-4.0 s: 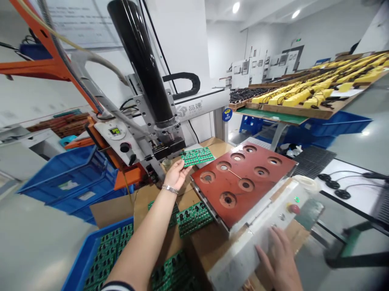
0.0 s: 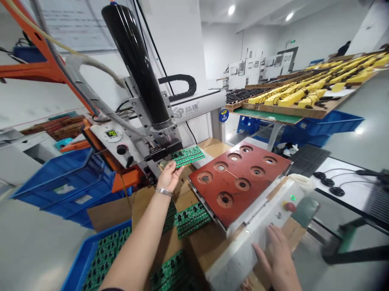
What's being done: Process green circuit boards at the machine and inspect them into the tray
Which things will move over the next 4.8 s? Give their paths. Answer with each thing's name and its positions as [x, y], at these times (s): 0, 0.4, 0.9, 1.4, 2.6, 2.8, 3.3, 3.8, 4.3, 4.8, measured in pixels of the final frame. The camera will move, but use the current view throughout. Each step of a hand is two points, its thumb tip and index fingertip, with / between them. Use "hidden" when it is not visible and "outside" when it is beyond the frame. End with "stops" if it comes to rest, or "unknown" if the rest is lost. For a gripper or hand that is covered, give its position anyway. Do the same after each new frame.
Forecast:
green circuit board: [188, 157] [187, 158] [184, 161] [181, 163] [180, 162] [180, 162] [178, 160] [180, 161] [178, 161] [177, 165]
left hand: [170, 160]/[172, 158] [169, 162]/[170, 159] [166, 166]/[168, 163] [163, 168]/[164, 166] [162, 168]/[163, 165] [161, 168]/[163, 165] [160, 167]/[162, 165] [161, 167]/[162, 164] [160, 168]/[161, 166] [158, 171]/[159, 168]

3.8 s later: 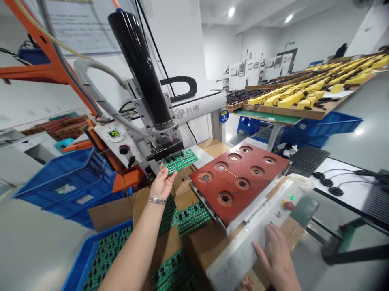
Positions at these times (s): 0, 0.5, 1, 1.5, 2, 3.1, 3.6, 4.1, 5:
green circuit board: [181, 161] [179, 161] [177, 165] [177, 166] [176, 165] [176, 162] [175, 164] [157, 181] [149, 258]
left hand: [163, 167]/[164, 164] [161, 168]/[162, 165] [159, 171]/[160, 168] [159, 172]/[160, 170] [158, 172]/[159, 169] [157, 169]/[159, 166] [155, 172]/[157, 169] [138, 193]/[140, 190] [137, 253]/[137, 248]

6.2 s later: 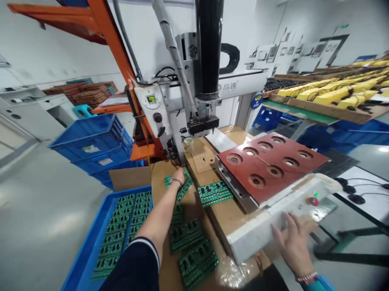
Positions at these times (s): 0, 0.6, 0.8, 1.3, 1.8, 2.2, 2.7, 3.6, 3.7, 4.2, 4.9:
green circuit board: hidden [196, 153] [208, 143] [223, 140] [223, 138] [222, 140] [223, 139] [222, 136] [223, 136] [221, 136] [219, 139]

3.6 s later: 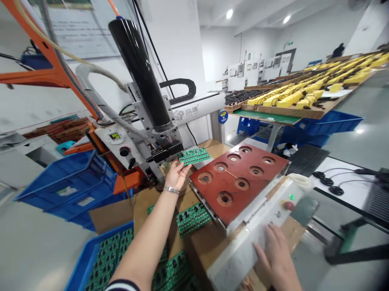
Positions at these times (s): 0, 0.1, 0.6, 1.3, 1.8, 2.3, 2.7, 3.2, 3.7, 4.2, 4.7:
green circuit board: [194, 156] [195, 156] [193, 157] [191, 159] [190, 161] [190, 160] [188, 158] [189, 157] [188, 158] [184, 162] [181, 163]
left hand: [178, 159]/[180, 156] [179, 159]/[180, 156] [177, 160]/[178, 156] [174, 164]/[175, 160] [173, 166]/[174, 162] [175, 164]/[175, 160] [171, 162]/[172, 159] [172, 161]/[173, 158] [171, 163]/[172, 159] [167, 167]/[168, 163] [163, 168]/[165, 165]

